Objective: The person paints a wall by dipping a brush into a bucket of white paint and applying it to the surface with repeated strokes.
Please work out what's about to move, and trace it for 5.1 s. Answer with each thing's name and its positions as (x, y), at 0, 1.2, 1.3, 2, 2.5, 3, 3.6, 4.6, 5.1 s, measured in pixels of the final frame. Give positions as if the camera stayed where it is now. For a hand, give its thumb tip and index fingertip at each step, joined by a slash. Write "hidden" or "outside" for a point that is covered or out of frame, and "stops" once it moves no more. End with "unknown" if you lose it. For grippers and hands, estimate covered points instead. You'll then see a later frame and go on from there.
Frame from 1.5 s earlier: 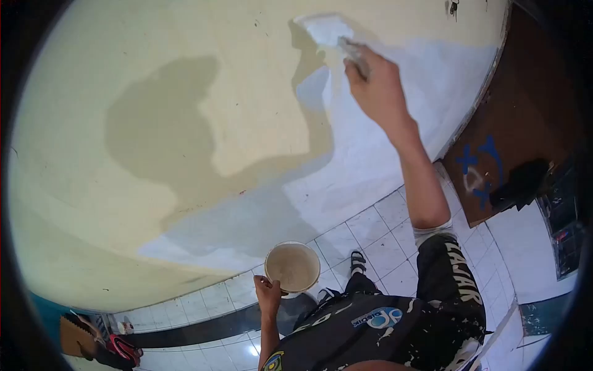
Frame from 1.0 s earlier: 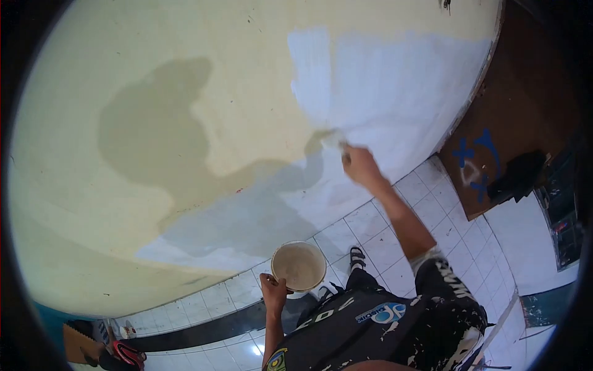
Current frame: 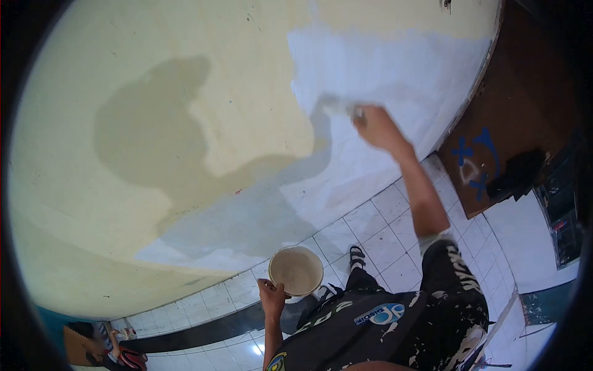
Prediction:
white paint bucket: (296, 272) (299, 270) (303, 268) (314, 258) (310, 253) (295, 255) (279, 253) (268, 258) (275, 259)
wide paintbrush: (348, 110) (368, 63) (373, 69) (339, 125) (325, 134) (327, 140) (318, 150) (307, 143) (332, 89)
left hand: (281, 283)/(272, 283) (283, 283)/(274, 281) (286, 281)/(277, 280) (300, 275)/(290, 274) (295, 270)/(286, 269) (276, 269)/(267, 267) (262, 265)/(254, 263) (253, 270)/(244, 269) (258, 269)/(249, 267)
right hand: (356, 119)/(355, 117) (370, 84)/(370, 75) (377, 87)/(378, 72) (345, 134)/(344, 128) (328, 157)/(327, 136) (333, 150)/(332, 144) (324, 169)/(322, 153) (312, 163)/(311, 143) (341, 98)/(340, 90)

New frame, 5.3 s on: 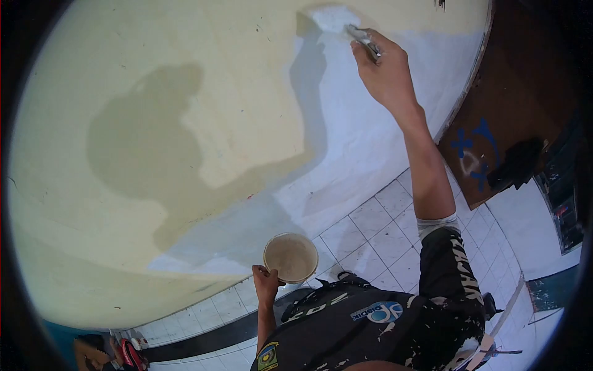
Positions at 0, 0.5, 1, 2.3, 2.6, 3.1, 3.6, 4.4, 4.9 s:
white paint bucket: (291, 258) (288, 261) (284, 265) (228, 296) (228, 299) (228, 301) (223, 298) (223, 299) (241, 286)
wide paintbrush: (347, 29) (335, 177) (295, 29) (249, 298) (245, 299) (236, 287) (219, 293) (231, 287) (270, 288)
left hand: (274, 270)/(266, 268) (271, 273)/(262, 272) (268, 275)/(260, 274) (221, 302)/(214, 297) (222, 305)/(214, 300) (217, 310)/(210, 307) (209, 309)/(203, 305) (214, 305)/(206, 300) (226, 298)/(219, 293)
right hand: (355, 46)/(354, 38) (341, 186)/(340, 180) (304, 61)/(306, 48) (253, 298)/(253, 293) (252, 304)/(252, 301) (239, 299)/(242, 295) (223, 300)/(226, 300) (240, 290)/(242, 288) (283, 288)/(279, 288)

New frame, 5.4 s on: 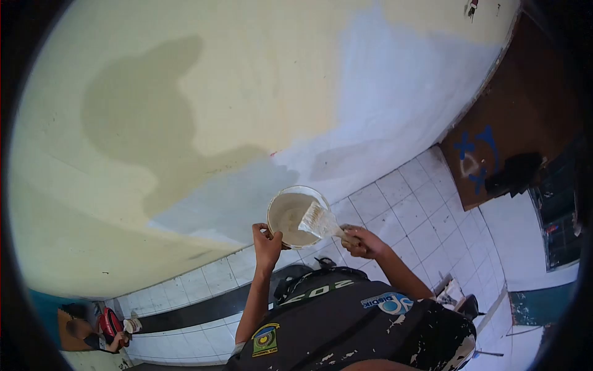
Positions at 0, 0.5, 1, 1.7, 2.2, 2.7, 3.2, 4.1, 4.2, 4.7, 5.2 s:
white paint bucket: (298, 216) (317, 206) (292, 226) (288, 226) (287, 224) (289, 226) (288, 225) (286, 227) (286, 227) (286, 226) (274, 229)
wide paintbrush: (329, 227) (371, 66) (340, 140) (337, 94) (369, 64) (358, 88) (353, 115) (343, 152) (346, 131) (343, 105) (332, 128)
left hand: (279, 232)/(268, 226) (301, 222)/(288, 219) (281, 243)/(268, 242) (275, 245)/(264, 243) (274, 242)/(261, 239) (275, 243)/(263, 240) (271, 242)/(259, 239) (272, 244)/(260, 240) (271, 244)/(259, 241) (270, 243)/(259, 240) (260, 244)/(248, 241)
right hand: (348, 229)/(336, 231) (379, 94)/(376, 76) (344, 150)/(343, 141) (339, 119)/(341, 97) (377, 76)/(376, 71) (360, 108)/(362, 92) (357, 123)/(357, 117) (347, 159)/(346, 154) (350, 139)/(349, 133) (346, 125)/(348, 109) (337, 135)/(335, 127)

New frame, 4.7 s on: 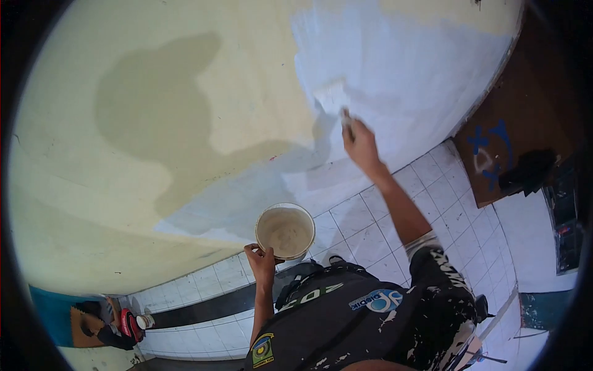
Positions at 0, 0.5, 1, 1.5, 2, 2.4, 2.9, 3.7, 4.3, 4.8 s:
white paint bucket: (285, 232) (274, 235) (269, 231) (269, 235) (271, 232) (270, 234) (276, 231) (286, 227) (297, 226) (320, 216)
wide paintbrush: (340, 107) (330, 131) (312, 65) (323, 154) (293, 29) (323, 173) outside (346, 29) (354, 69) (377, 52)
left hand: (269, 249)/(258, 245) (259, 250)/(247, 247) (252, 248)/(242, 244) (253, 250)/(243, 246) (254, 247)/(244, 243) (252, 249)/(243, 245) (258, 245)/(248, 239) (268, 242)/(258, 237) (280, 240)/(269, 236) (302, 230)/(290, 225)
right hand: (344, 128)/(345, 111) (335, 139)/(333, 130) (317, 90)/(318, 67) (326, 162)/(327, 160) (302, 56)/(302, 39) (327, 179)/(328, 171) (300, 20)/(309, 8) (353, 37)/(361, 24) (361, 90)/(359, 76) (383, 59)/(384, 52)

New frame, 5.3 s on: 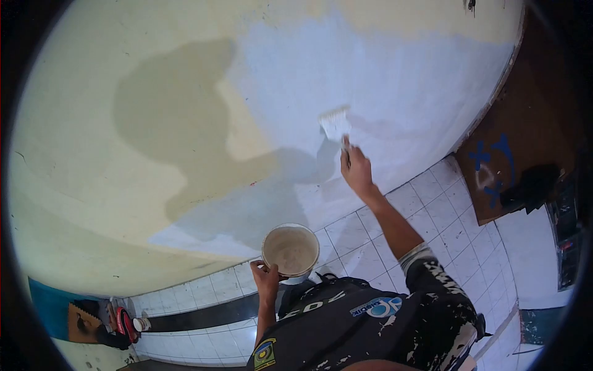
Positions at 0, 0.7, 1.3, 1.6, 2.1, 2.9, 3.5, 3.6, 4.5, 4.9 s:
white paint bucket: (291, 250) (293, 251) (284, 252) (272, 258) (237, 278) (227, 281) (225, 266) (229, 265) (229, 275) (223, 275)
wide paintbrush: (342, 135) (368, 130) (345, 166) (329, 213) (254, 276) (245, 289) (253, 276) (248, 275) (258, 194) (176, 85)
left hand: (275, 264)/(265, 261) (276, 264)/(265, 259) (268, 267)/(257, 263) (255, 270)/(245, 265) (227, 282)/(219, 274) (218, 284)/(211, 276) (213, 277)/(207, 272) (215, 276)/(209, 271) (214, 284)/(209, 277) (208, 285)/(203, 279)
right hand: (343, 154)/(345, 135) (373, 136)/(375, 126) (346, 179)/(348, 167) (333, 220)/(333, 217) (264, 281)/(261, 275) (249, 295)/(248, 288) (266, 282)/(260, 281) (263, 282)/(256, 281) (262, 209)/(263, 194) (189, 122)/(189, 93)

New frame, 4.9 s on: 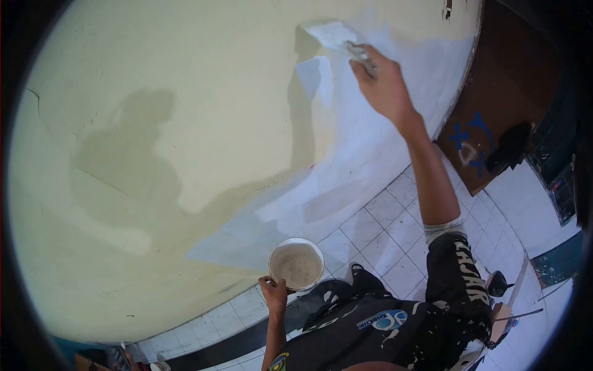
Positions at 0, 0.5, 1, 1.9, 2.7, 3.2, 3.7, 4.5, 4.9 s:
white paint bucket: (296, 264) (296, 272) (303, 265) (318, 250) (319, 250) (323, 245) (316, 253) stops
wide paintbrush: (346, 44) (349, 166) (359, 26) (341, 43) (337, 153) (336, 145) (347, 147) (333, 193) (330, 140)
left hand: (282, 280)/(272, 277) (282, 286)/(272, 283) (288, 280)/(278, 276) (304, 265)/(292, 264) (305, 265)/(293, 263) (309, 260)/(298, 257) (303, 269)/(291, 267) stops
right hand: (356, 70)/(353, 52) (354, 172)/(352, 166) (363, 39)/(367, 27) (350, 64)/(344, 49) (344, 158)/(340, 152) (340, 162)/(339, 145) (353, 152)/(351, 146) (339, 201)/(336, 194) (337, 144)/(337, 135)

